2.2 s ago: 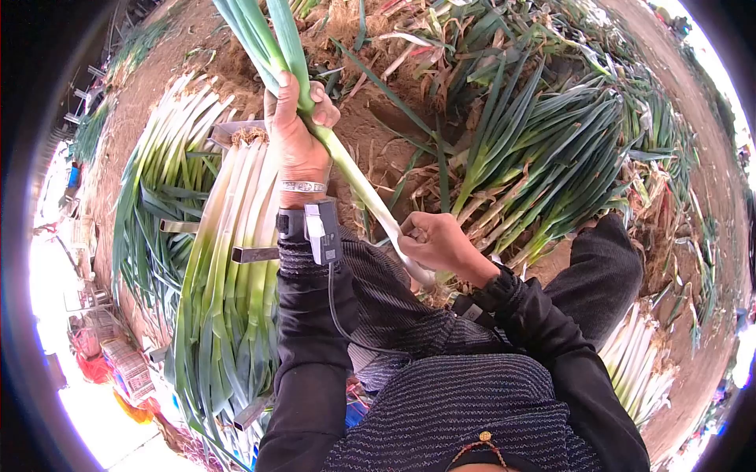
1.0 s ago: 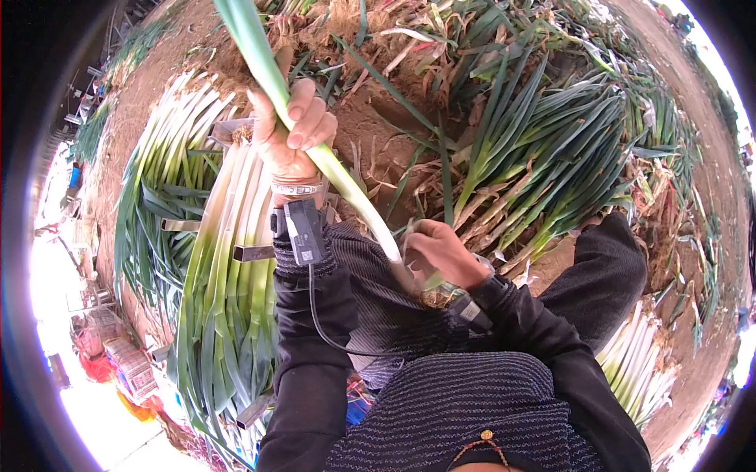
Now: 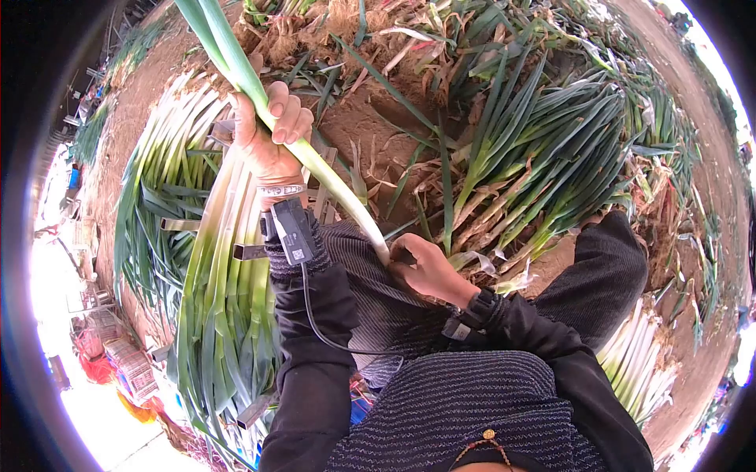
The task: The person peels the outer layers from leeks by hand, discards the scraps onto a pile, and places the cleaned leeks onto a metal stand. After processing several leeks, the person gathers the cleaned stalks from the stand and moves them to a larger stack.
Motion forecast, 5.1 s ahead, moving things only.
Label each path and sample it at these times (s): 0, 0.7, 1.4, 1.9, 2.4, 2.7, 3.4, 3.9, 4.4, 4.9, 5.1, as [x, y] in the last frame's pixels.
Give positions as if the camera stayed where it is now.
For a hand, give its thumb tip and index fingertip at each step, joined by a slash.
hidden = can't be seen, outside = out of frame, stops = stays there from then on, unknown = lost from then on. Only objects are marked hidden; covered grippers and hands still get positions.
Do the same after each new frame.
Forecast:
long leek with green leaves: [300, 147] [299, 145] [301, 137] [301, 140] [297, 142] [300, 142] [296, 157] [280, 169] [279, 170] [262, 178] [276, 161]
left hand: [232, 101]/[263, 55] [235, 95]/[263, 55] [280, 69]/[278, 73] [275, 71]/[275, 75] [263, 77]/[271, 81] [263, 79]/[281, 84] [212, 127]/[257, 59] [217, 124]/[222, 79] [215, 125]/[218, 78] [181, 154]/[182, 110] [197, 137]/[226, 72]
right hand: [394, 266]/[394, 250] [387, 259]/[392, 248] [400, 267]/[397, 253] [415, 263]/[412, 247] [405, 269]/[400, 257] [402, 273]/[398, 264] [408, 272]/[405, 270] [407, 257]/[404, 257] [408, 269]/[402, 260] [436, 249]/[437, 245] [409, 214]/[399, 192]

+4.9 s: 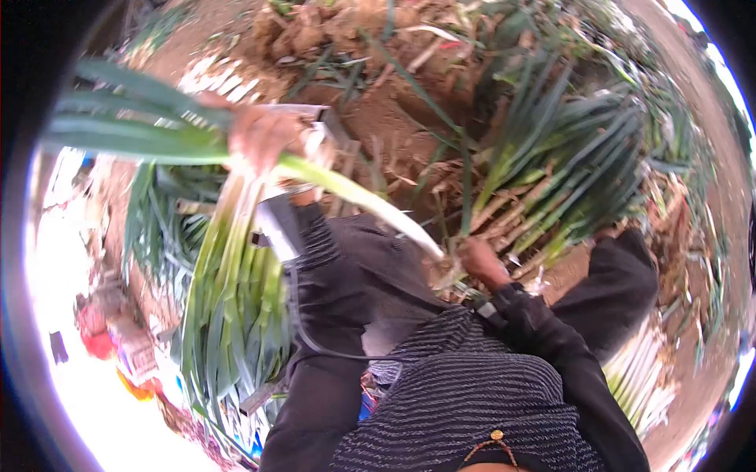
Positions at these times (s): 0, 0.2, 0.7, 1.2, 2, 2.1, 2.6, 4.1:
long leek with green leaves: [289, 165] [307, 149] [233, 192] [171, 241] [220, 230] [217, 231] hidden hidden
slender leek with curved white stalk: hidden hidden hidden hidden hidden hidden [513, 209] [470, 143]
left hand: [206, 135]/[210, 89] [224, 118]/[260, 54] [165, 193]/[187, 136] [143, 274]/[146, 268] [195, 251]/[202, 247] [195, 250]/[204, 248] [226, 137]/[236, 129] [482, 113]/[476, 92]
right hand: [453, 249]/[454, 246] [433, 213]/[423, 190] [449, 240]/[450, 231] [500, 249]/[502, 258] [492, 262]/[495, 263] [492, 262]/[494, 261] [495, 232]/[498, 226] [481, 161]/[481, 140]

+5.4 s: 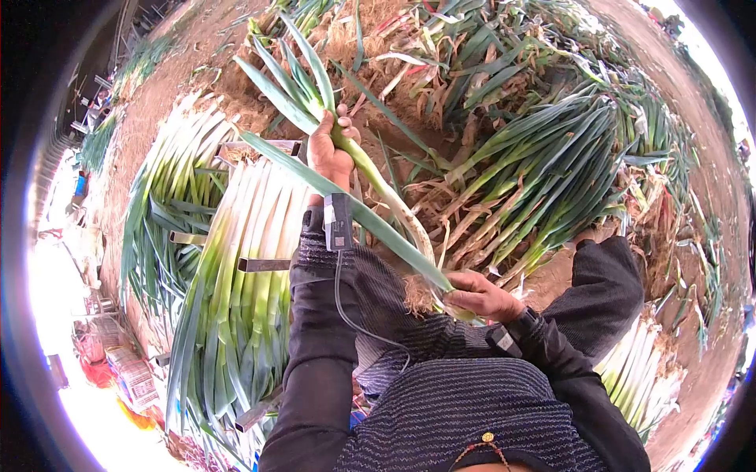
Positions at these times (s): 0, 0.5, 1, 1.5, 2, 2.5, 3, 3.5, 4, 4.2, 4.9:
slender leek with curved white stalk: [352, 150] [327, 132] [345, 151] [366, 126] [419, 113] [441, 109] [425, 133] [389, 125] [381, 131] [374, 121] [349, 142]
narrow green outer leek leaf: [360, 212] [378, 217] hidden hidden hidden hidden hidden hidden hidden hidden hidden
long leek leaf with white sheath: hidden hidden hidden hidden hidden [413, 24] [493, 61] [471, 89] [401, 149] [403, 149] [485, 173]
left hand: [324, 109]/[331, 102] [296, 100]/[297, 94] [320, 111]/[325, 108] [350, 93]/[363, 88] [389, 75]/[408, 76] [419, 84]/[427, 79] [418, 87]/[422, 87] [364, 69]/[376, 78] [356, 72]/[374, 74] [345, 73]/[365, 73] [324, 84]/[338, 87]
right hand: [446, 297]/[433, 293] [446, 262]/[446, 223] [419, 284]/[433, 280] [506, 292]/[504, 294] [426, 161]/[438, 125] [441, 126]/[447, 97] [447, 140]/[445, 129] [452, 176]/[445, 159] [509, 241]/[487, 240] [536, 255]/[509, 259] [537, 271]/[535, 242]

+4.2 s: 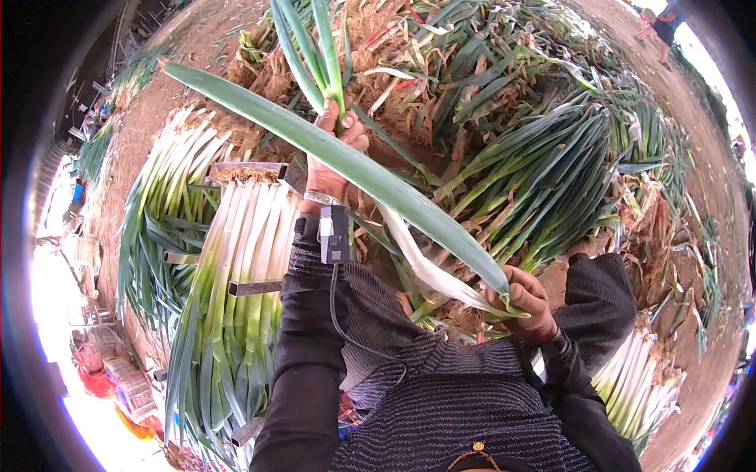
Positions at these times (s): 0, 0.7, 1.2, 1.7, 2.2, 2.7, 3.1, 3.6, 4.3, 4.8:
slender leek with curved white stalk: [354, 147] [332, 167] [344, 175] [351, 179] [347, 171] [354, 169] [368, 171] [348, 171] [367, 167] [378, 166]
long leek leaf with white sheath: [378, 183] [469, 201] [421, 231] stops
white leek skin scrap: hidden hidden hidden hidden hidden hidden [467, 308] [489, 269] [452, 248] [455, 245]
left hand: [324, 99]/[345, 98] [305, 109]/[320, 111] [326, 112]/[335, 118] [342, 112]/[349, 119] [334, 109]/[347, 113] [334, 111]/[347, 115] [347, 117]/[356, 124] [336, 113]/[339, 121] [342, 111]/[352, 121] [358, 125]/[364, 130]
right hand: [517, 286]/[490, 288] [521, 295]/[521, 265] [411, 309]/[410, 287] [405, 319]/[422, 310] [468, 312]/[463, 291] [437, 299]/[419, 287] [487, 323]/[474, 324] [483, 297]/[485, 276] [432, 284]/[443, 259] [431, 271]/[443, 257]

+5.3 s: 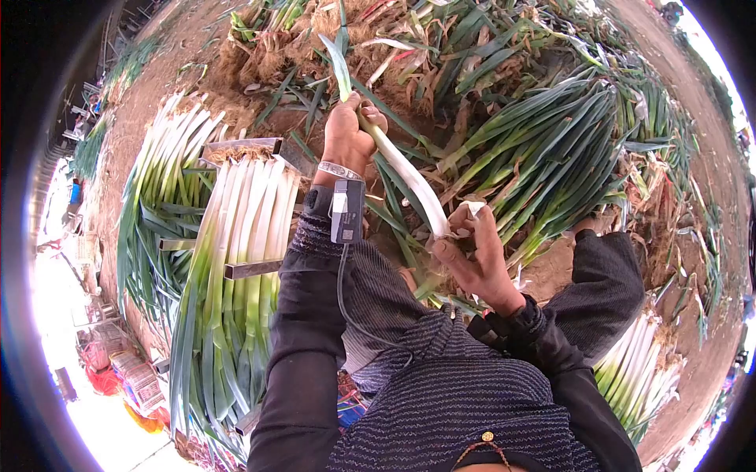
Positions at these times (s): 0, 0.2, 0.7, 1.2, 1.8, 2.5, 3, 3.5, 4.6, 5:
slender leek with curved white stalk: [377, 135] [376, 135] [376, 126] [383, 119] [384, 104] [402, 91] [418, 84] [411, 80] [436, 94] [573, 173]
left hand: [354, 93]/[358, 96] [350, 93]/[354, 93] [348, 86]/[352, 86] [353, 78]/[355, 80] [337, 66]/[355, 71] [372, 51]/[369, 51] [412, 48]/[400, 49] [404, 49]/[397, 53] [443, 62]/[426, 51] [573, 197]/[568, 173]
right hand: [437, 244]/[452, 226] [440, 244]/[457, 223] [449, 233]/[460, 224] [460, 236]/[470, 228] [454, 231]/[474, 195] [472, 210]/[482, 192] [480, 199]/[485, 184] [466, 204]/[473, 192] [492, 199]/[493, 183] [539, 199]/[547, 182]

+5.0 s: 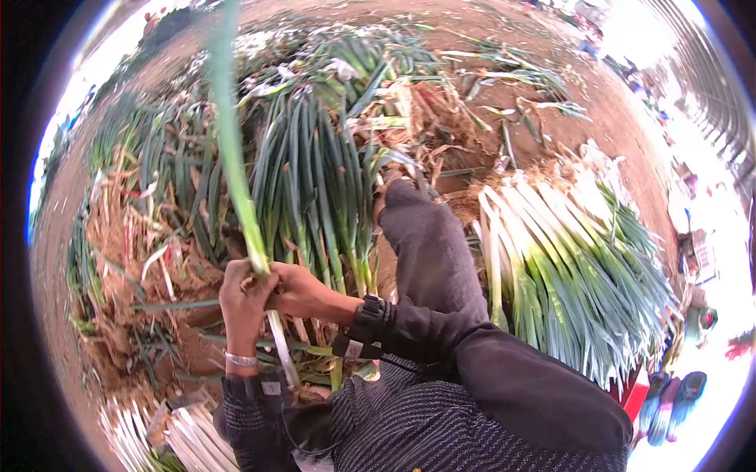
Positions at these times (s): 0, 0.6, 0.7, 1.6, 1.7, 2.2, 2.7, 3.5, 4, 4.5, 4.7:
slender leek with curved white stalk: [257, 257] [611, 133] [631, 142] hidden hidden hidden hidden hidden hidden hidden hidden
thick leek with dirty stalk: hidden hidden hidden [318, 251] [318, 251] [324, 264] [290, 265] [187, 347] [190, 361] [185, 367] [181, 370]
left hand: [270, 275]/[256, 261] [247, 274]/[239, 261] [244, 276]/[239, 265] [213, 303]/[215, 296] [208, 310]/[210, 304] [199, 328]/[204, 323] [202, 330]/[204, 323] [143, 343]/[167, 315] [144, 345]/[157, 334] [129, 355]/[144, 345] [123, 363]/[131, 343]
right hand: [260, 303]/[254, 284] [603, 131]/[595, 128] [620, 138]/[613, 141] [329, 259]/[331, 254] [325, 267]/[326, 266] [321, 277]/[327, 277] [285, 266]/[284, 271] [220, 378]/[211, 363] [213, 371]/[203, 357] [223, 381]/[213, 372] [224, 379]/[214, 371]

